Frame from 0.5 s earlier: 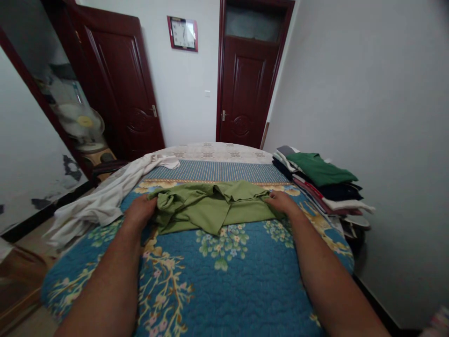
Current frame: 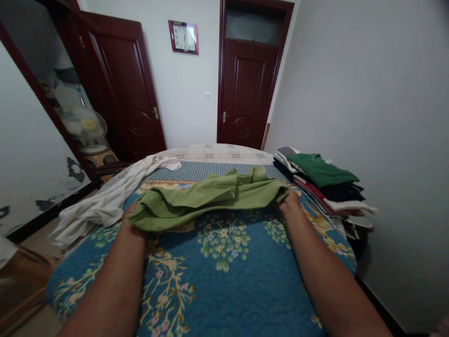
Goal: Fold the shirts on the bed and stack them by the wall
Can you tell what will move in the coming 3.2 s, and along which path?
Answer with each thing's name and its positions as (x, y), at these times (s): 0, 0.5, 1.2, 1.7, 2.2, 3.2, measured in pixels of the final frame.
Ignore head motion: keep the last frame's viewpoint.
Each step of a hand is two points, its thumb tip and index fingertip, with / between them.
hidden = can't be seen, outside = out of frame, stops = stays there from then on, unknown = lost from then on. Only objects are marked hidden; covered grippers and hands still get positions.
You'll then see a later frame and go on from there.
light green shirt: (209, 198) (216, 206) (210, 211) (134, 182) (119, 179) (133, 174)
right hand: (282, 179)/(280, 179) (264, 196)/(265, 190) (252, 201)/(248, 202) (212, 132)/(214, 123) (199, 212)/(196, 207) (216, 218)/(211, 217)

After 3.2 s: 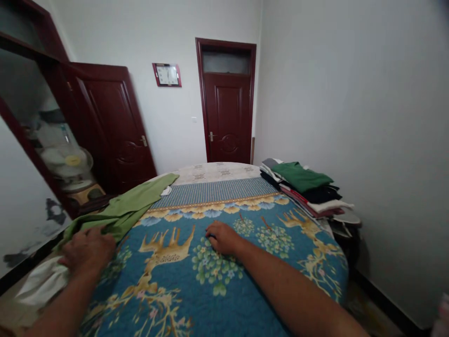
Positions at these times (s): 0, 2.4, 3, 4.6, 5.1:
light green shirt: (123, 209) (112, 220) stops
dark green shirt: (302, 176) (227, 242) (225, 246) (227, 239) (211, 229)
left hand: (107, 235)/(105, 225) (198, 227)/(204, 224) (204, 241)/(208, 228) (206, 233)/(200, 216) (166, 222)/(160, 222)
right hand: (210, 240)/(205, 240) (239, 204)/(236, 204) (218, 222)/(222, 220) (227, 215)/(228, 221) (238, 217)/(240, 221)

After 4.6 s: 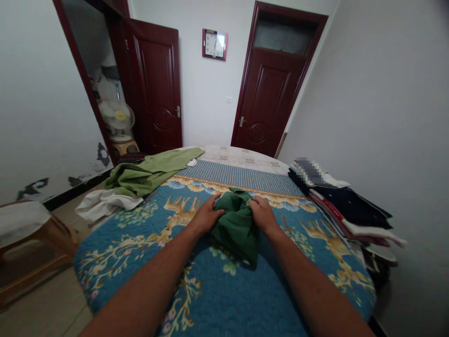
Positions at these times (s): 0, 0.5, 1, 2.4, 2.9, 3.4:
dark green shirt: (236, 223) (223, 209) (225, 208) (231, 246) (245, 234) (226, 225)
left hand: (226, 211)/(222, 193) (191, 189)/(185, 187) (191, 212)/(198, 200) (216, 196)/(219, 190) (239, 242)/(241, 230) (195, 197)/(191, 191)
right hand: (251, 202)/(250, 207) (259, 207)/(260, 212) (261, 209)/(252, 204) (245, 204)/(241, 198) (300, 188)/(298, 188) unknown

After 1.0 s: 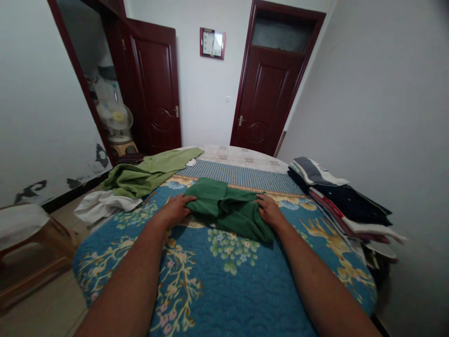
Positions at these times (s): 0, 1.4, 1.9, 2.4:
dark green shirt: (226, 208) (232, 246) (246, 233) (227, 225)
left hand: (192, 212)/(198, 200) (216, 196)/(219, 190) (240, 242)/(242, 229) (195, 197)/(191, 192)
right hand: (261, 209)/(253, 203) (245, 204)/(242, 197) (301, 186)/(299, 186) unknown

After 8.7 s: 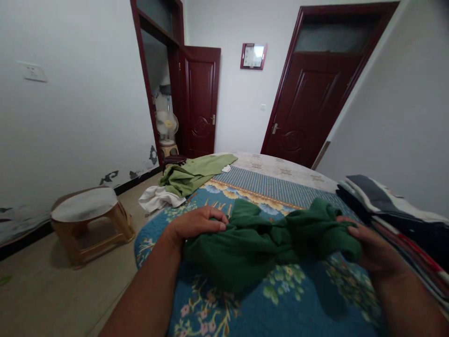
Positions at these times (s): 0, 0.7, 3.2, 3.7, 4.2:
dark green shirt: (267, 242) (206, 150) (189, 169) stops
left hand: (225, 231)/(225, 233) (182, 163)/(181, 159) (237, 213)/(235, 207) stops

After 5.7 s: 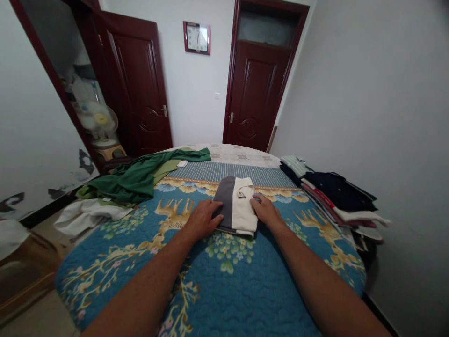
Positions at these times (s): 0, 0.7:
right hand: (252, 201)/(252, 197) (229, 213)/(221, 212)

